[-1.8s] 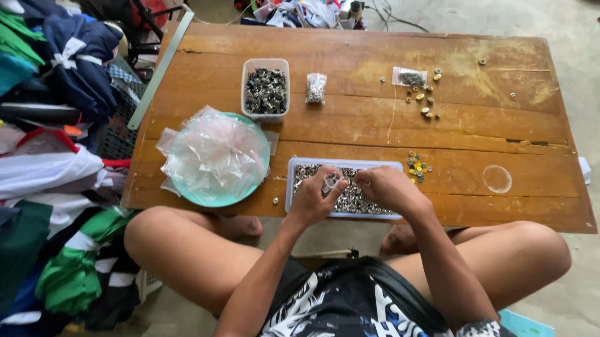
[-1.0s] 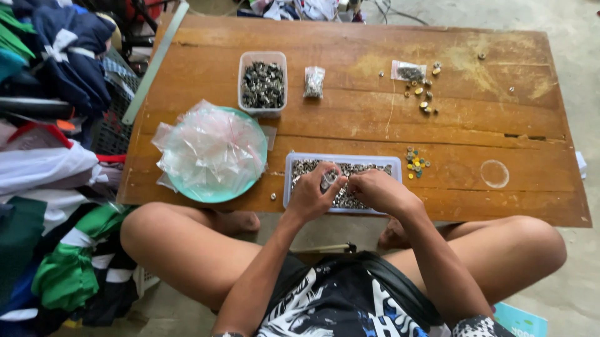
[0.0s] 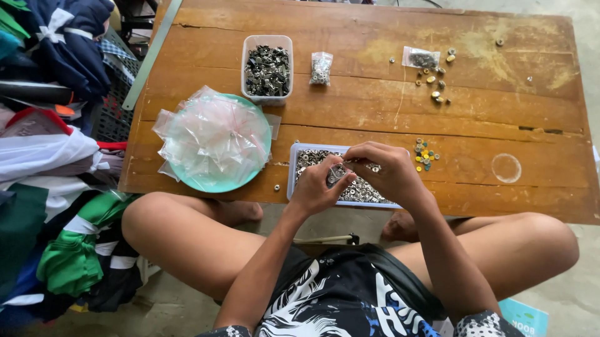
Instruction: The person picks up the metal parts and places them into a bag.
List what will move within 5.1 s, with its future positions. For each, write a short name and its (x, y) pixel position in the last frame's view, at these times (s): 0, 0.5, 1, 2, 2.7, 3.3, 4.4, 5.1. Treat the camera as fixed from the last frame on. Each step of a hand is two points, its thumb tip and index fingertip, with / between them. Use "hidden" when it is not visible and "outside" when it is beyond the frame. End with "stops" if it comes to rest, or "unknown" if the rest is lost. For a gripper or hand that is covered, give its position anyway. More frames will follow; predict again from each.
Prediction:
left hand: (354, 178)/(344, 171) (353, 178)/(341, 175) (349, 176)/(350, 164) (344, 168)/(342, 171) (340, 169)/(350, 166) (345, 173)/(350, 170) (343, 167)/(347, 171) (346, 167)/(348, 167)
right hand: (350, 165)/(345, 158) (356, 167)/(347, 162) (356, 176)/(353, 172) (347, 172)/(350, 166) (346, 171)/(343, 163) (349, 168)/(341, 155) (345, 172)/(347, 171) (351, 172)/(351, 170)

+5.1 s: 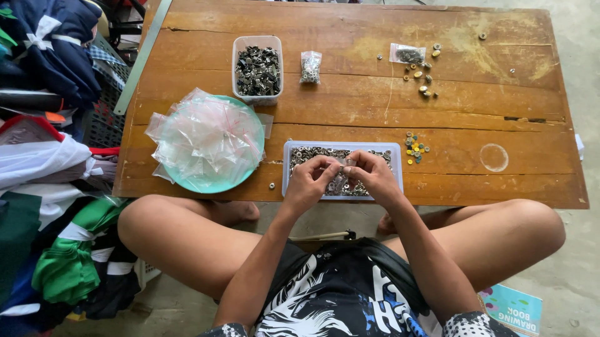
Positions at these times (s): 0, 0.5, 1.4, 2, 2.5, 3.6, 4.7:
small clear bag filled with metal parts: (337, 178) (339, 179) (333, 175) (334, 175) (336, 173) (335, 175) (324, 177)
left hand: (338, 164)/(340, 164) (338, 165)/(337, 166) (332, 161)/(340, 151) (333, 162)/(341, 150) (332, 163)/(335, 149) (338, 166)/(345, 156) (326, 164)/(333, 155)
right hand: (344, 170)/(344, 168) (344, 166)/(343, 162) (338, 164)/(337, 156) (341, 161)/(342, 161) (346, 159)/(348, 160) (340, 171)/(345, 163) (333, 172)/(332, 166)

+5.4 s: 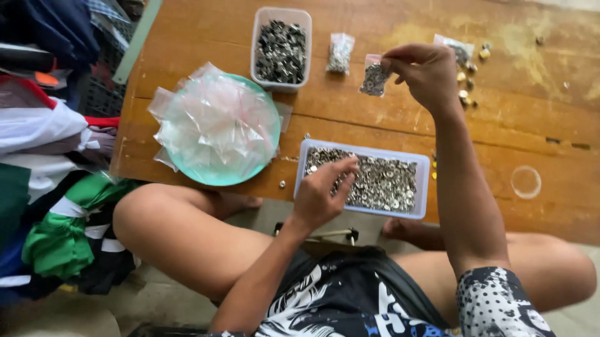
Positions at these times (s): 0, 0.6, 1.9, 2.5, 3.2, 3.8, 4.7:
small clear bag filled with metal parts: (374, 76) (357, 58) (360, 71) stops
small clear zip bag: hidden hidden hidden hidden hidden (319, 153) (357, 191)
left hand: (353, 177)/(356, 158) (352, 179)/(355, 164) (347, 185)/(350, 170) (311, 164)/(305, 149) (225, 126)/(218, 119) (321, 156)/(318, 161) (357, 201)/(373, 161)
right hand: (381, 61)/(385, 55) (363, 45)/(362, 37) (363, 43)/(364, 39) (385, 177)/(377, 165) (379, 193)/(375, 187) (378, 193)/(371, 182) (369, 209)/(363, 197)

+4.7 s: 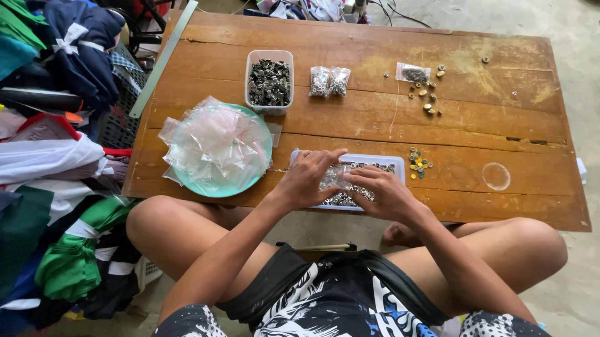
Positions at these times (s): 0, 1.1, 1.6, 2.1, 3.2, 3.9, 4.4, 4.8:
small clear zip bag: (336, 178) (345, 182) (346, 183) (347, 186) (341, 180) stops
left hand: (338, 189)/(346, 151) (351, 195)/(356, 170) (353, 194)/(354, 171) (351, 195)/(357, 171) (344, 193)/(353, 168) (345, 190)/(348, 163) stops
right hand: (346, 191)/(339, 181) (341, 203)/(335, 194) (333, 205)/(344, 198) (332, 205)/(349, 200) (342, 192)/(345, 193) (352, 196)/(349, 183) (354, 190)/(353, 187) (360, 185)/(356, 185)

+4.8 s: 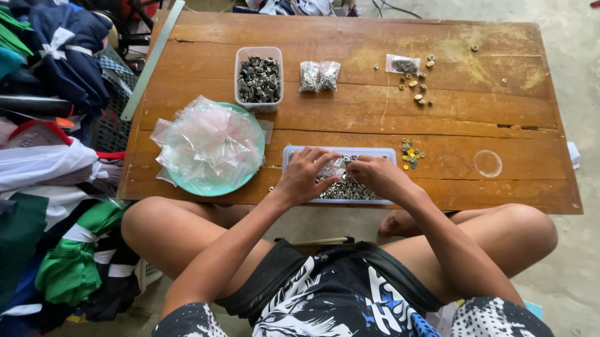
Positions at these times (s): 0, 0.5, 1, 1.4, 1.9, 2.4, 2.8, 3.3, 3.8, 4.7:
right hand: (353, 176)/(349, 176) (342, 193)/(342, 169) (339, 181)/(342, 169) (347, 173)/(344, 163) (360, 177)/(356, 166) (355, 176)/(351, 171) (356, 178)/(355, 173) (354, 178)/(356, 171) (353, 176)/(352, 170) (349, 175)/(344, 172)

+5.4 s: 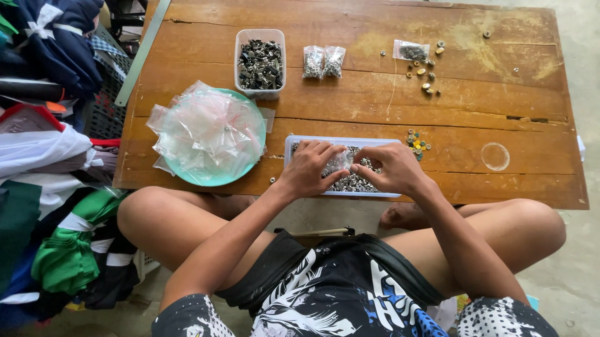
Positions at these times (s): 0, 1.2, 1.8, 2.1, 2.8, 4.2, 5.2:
right hand: (354, 168)/(355, 164) (358, 167)/(355, 164) (360, 164)/(358, 161) (358, 162)/(358, 163) (356, 156)/(354, 150) (347, 160)/(344, 159) (347, 171)/(340, 166)

